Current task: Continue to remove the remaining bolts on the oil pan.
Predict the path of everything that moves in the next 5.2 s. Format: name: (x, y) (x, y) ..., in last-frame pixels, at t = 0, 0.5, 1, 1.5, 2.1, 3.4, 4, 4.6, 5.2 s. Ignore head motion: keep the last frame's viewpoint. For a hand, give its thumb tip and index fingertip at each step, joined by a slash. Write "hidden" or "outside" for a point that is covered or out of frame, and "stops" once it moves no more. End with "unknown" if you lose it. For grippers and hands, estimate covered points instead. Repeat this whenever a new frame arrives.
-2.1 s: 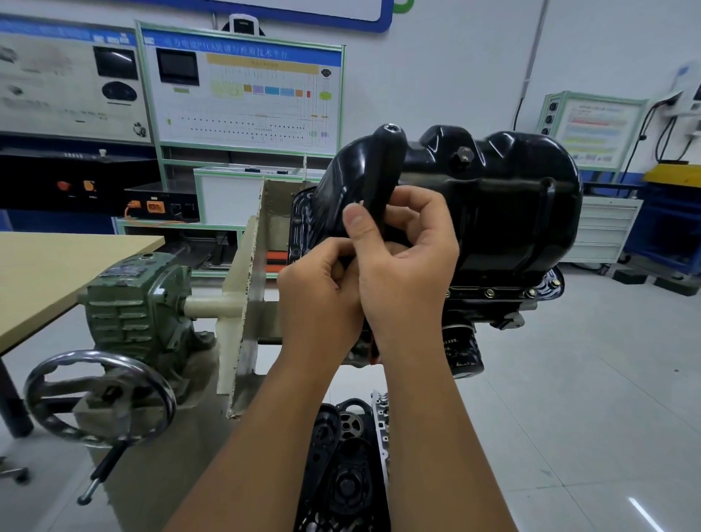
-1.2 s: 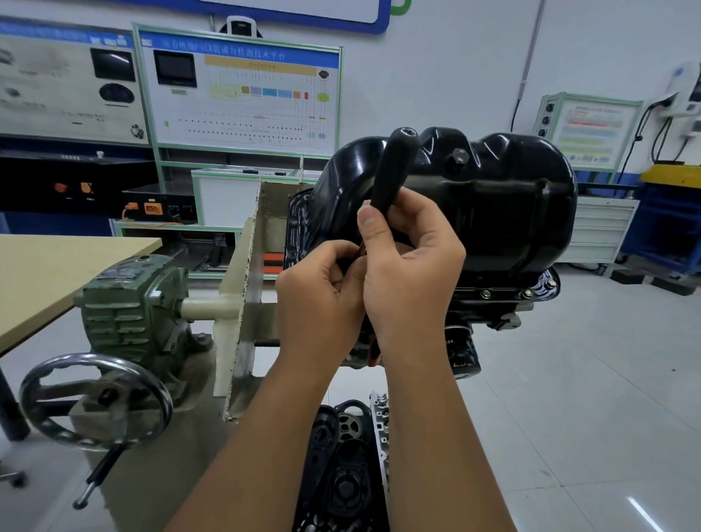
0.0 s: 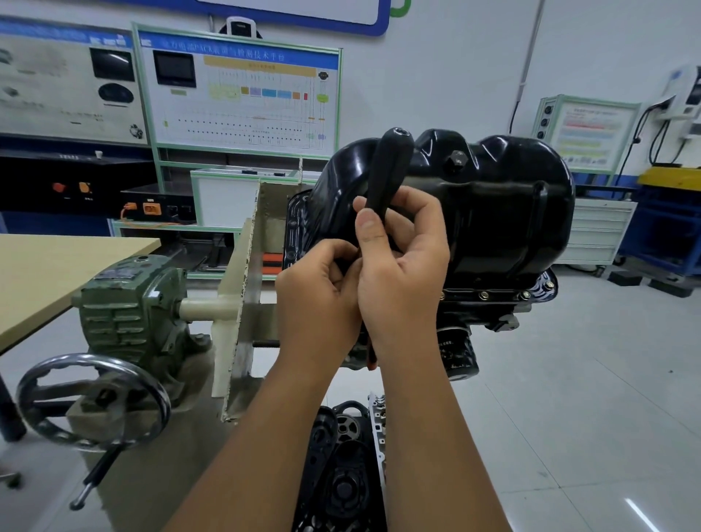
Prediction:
right hand: (363, 215)/(378, 199) (365, 214)/(381, 196) (370, 219)/(383, 198) (366, 214)/(393, 193) (361, 212)/(389, 190) (361, 210)/(380, 211) (344, 219)/(356, 207) (364, 217)/(376, 189) (365, 214)/(382, 197)

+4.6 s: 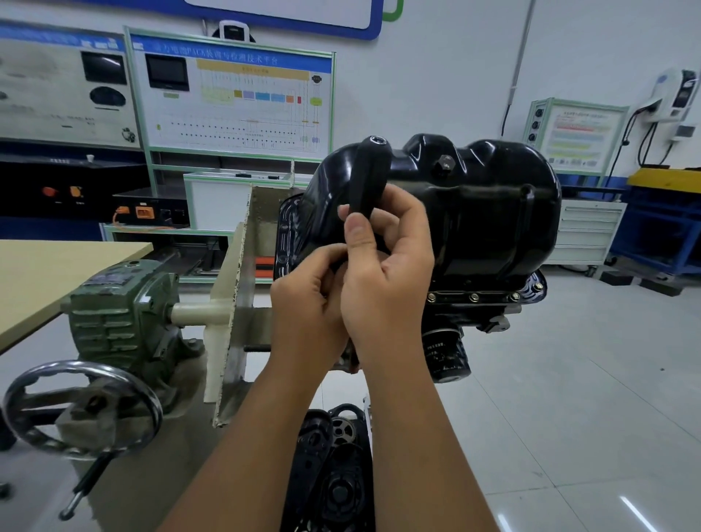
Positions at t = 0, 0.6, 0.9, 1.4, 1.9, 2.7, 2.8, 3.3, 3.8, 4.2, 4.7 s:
black-handled socket driver: (359, 211) (359, 211) (366, 214) (373, 229) (384, 217) (405, 224) (407, 224) (438, 237) (445, 250) (427, 253) (413, 243)
red-handled ratchet wrench: hidden hidden hidden (366, 364) (375, 340) (367, 333) (367, 332) (380, 322) (381, 316) (369, 322) (351, 320)
left hand: (351, 262)/(361, 259) (348, 260)/(357, 262) (352, 265)/(361, 262) (351, 271)/(364, 278) (295, 252)/(307, 268) (353, 288)/(337, 301) (351, 287)/(338, 301) (342, 281)/(334, 302) (319, 255)/(328, 269) (325, 268)/(338, 284) (296, 297)/(311, 290)
right hand: (353, 221)/(365, 194) (354, 218)/(370, 201) (352, 218)/(360, 204) (336, 214)/(339, 217) (372, 215)/(367, 211) (397, 217)/(387, 215) (401, 217)/(391, 217) (445, 225)/(429, 235) (466, 237)/(438, 245) (453, 236)/(426, 242) (433, 226)/(409, 236)

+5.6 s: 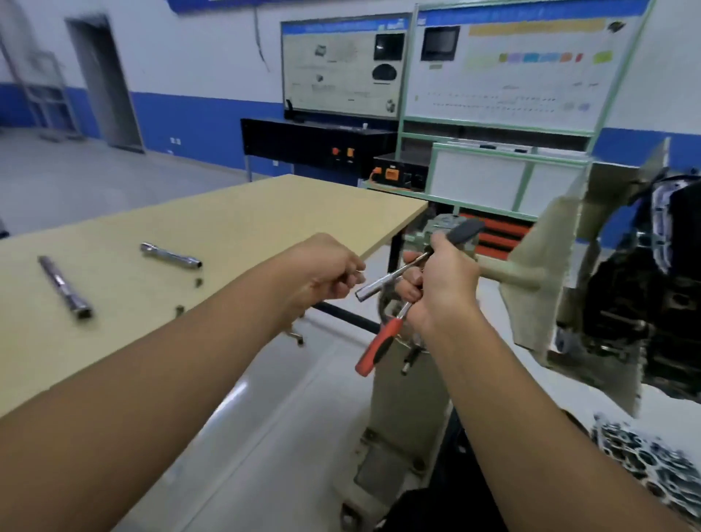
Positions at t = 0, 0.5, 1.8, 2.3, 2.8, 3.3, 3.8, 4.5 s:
black-handled socket driver: (425, 256) (256, 304) (264, 280) (363, 229) outside outside outside outside
red-handled ratchet wrench: (395, 321) (262, 352) (254, 327) (349, 307) outside outside outside outside
handful of small oil pan bolts: (347, 307) (163, 310) (163, 310) (163, 310) hidden hidden hidden hidden
left hand: (343, 273)/(359, 276) (205, 279)/(199, 295) (228, 275)/(231, 288) (348, 252)/(352, 276) outside outside outside outside
right hand: (432, 240)/(419, 252) (261, 294)/(257, 298) (268, 269)/(261, 278) (364, 217)/(358, 232) outside outside outside outside

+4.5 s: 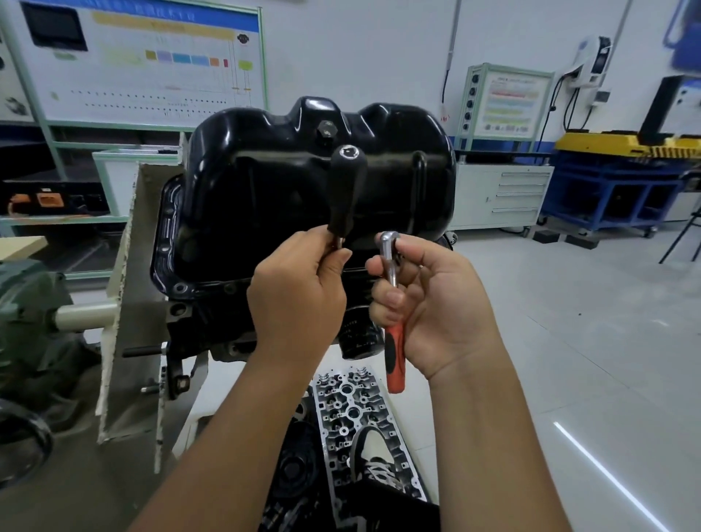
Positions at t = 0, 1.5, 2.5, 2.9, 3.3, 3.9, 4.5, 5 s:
black-handled socket driver: (340, 228) (362, 225) (333, 199) (338, 200) (355, 199) (343, 203) (331, 206) (344, 210)
red-handled ratchet wrench: (393, 313) (486, 181) (425, 200) (403, 212) (417, 274) (419, 199) (422, 119) (438, 212)
left hand: (336, 245)/(334, 242) (340, 269)/(334, 258) (378, 186)/(357, 181) (369, 194)/(364, 192) (360, 204)/(370, 205) (370, 179)/(390, 169) (362, 194)/(368, 152) (377, 221)/(375, 182)
right hand: (387, 244)/(377, 246) (403, 125)/(401, 110) (344, 132)/(338, 108) (359, 134)/(350, 127) (368, 126)/(376, 137) (353, 155)/(356, 140) (424, 135)/(384, 129) (365, 133)/(357, 143)

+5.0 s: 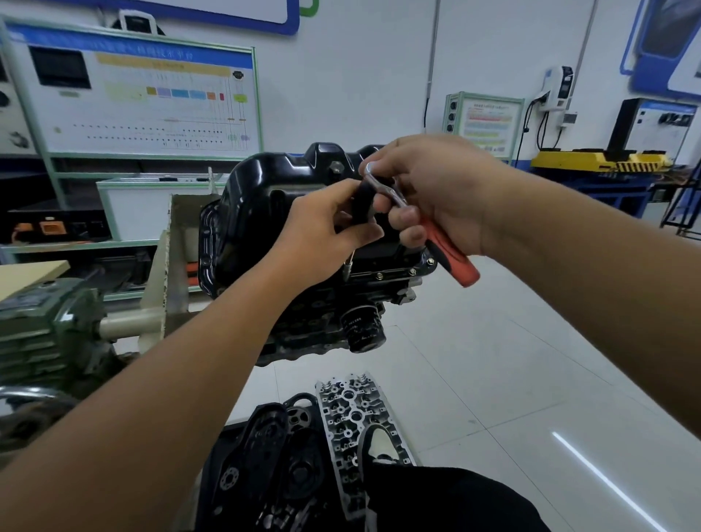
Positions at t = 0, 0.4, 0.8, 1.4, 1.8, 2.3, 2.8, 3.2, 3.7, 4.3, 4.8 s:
black-handled socket driver: (355, 225) (353, 225) (365, 230) (361, 234) (349, 221) (354, 217) (364, 221) (371, 215) (370, 220) (371, 223) (357, 225)
red-handled ratchet wrench: (423, 224) (413, 236) (394, 262) (375, 280) (379, 252) (391, 252) (396, 259) (381, 268) (389, 256) (384, 258) (380, 260)
left hand: (380, 232)/(378, 205) (384, 224)/(369, 206) (360, 238)/(359, 217) (353, 251)/(361, 254) (357, 246)/(343, 254) (367, 223)/(368, 198) (367, 227)/(368, 224) (371, 232)/(372, 212) (369, 239)/(367, 226) (364, 243)/(370, 245) (358, 247)/(357, 244)
right hand: (372, 173)/(367, 180) (358, 155)/(362, 168) (368, 183)/(354, 183) (376, 195)/(360, 202) (344, 181)/(348, 175) (371, 178)/(360, 182) (380, 187)/(363, 200) (373, 188)/(359, 192) (368, 211)/(371, 202) (374, 207)/(372, 211) (360, 201)/(359, 198)

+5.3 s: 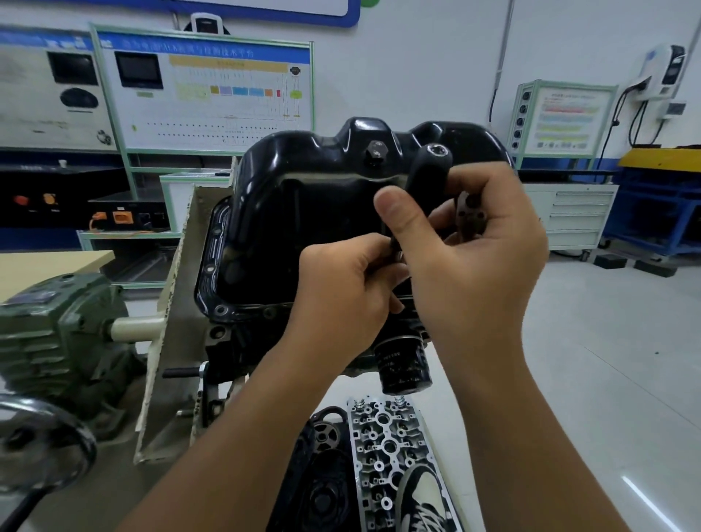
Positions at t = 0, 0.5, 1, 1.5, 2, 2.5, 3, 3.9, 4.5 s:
black-handled socket driver: (405, 230) (413, 240) (402, 231) (405, 235) (417, 245) (418, 250) (426, 247) (402, 245) (399, 245)
red-handled ratchet wrench: (462, 258) (447, 284) (466, 222) (467, 278) (520, 265) (596, 245) (578, 246) (532, 237) (478, 149)
left hand: (395, 260)/(401, 273) (398, 263)/(406, 260) (386, 253)/(398, 268) (394, 259)/(402, 253) (402, 269)/(414, 261) (401, 271)/(415, 266) (411, 264)/(417, 267) (396, 266)/(403, 271) (397, 268)/(399, 267)
right hand: (387, 186)/(429, 193) (433, 187)/(414, 176) (384, 164)/(424, 171) (426, 163)/(415, 159) (504, 172)/(520, 143) (501, 158)/(502, 127) (516, 153)/(524, 141) (432, 146)/(428, 146) (443, 204)/(427, 141)

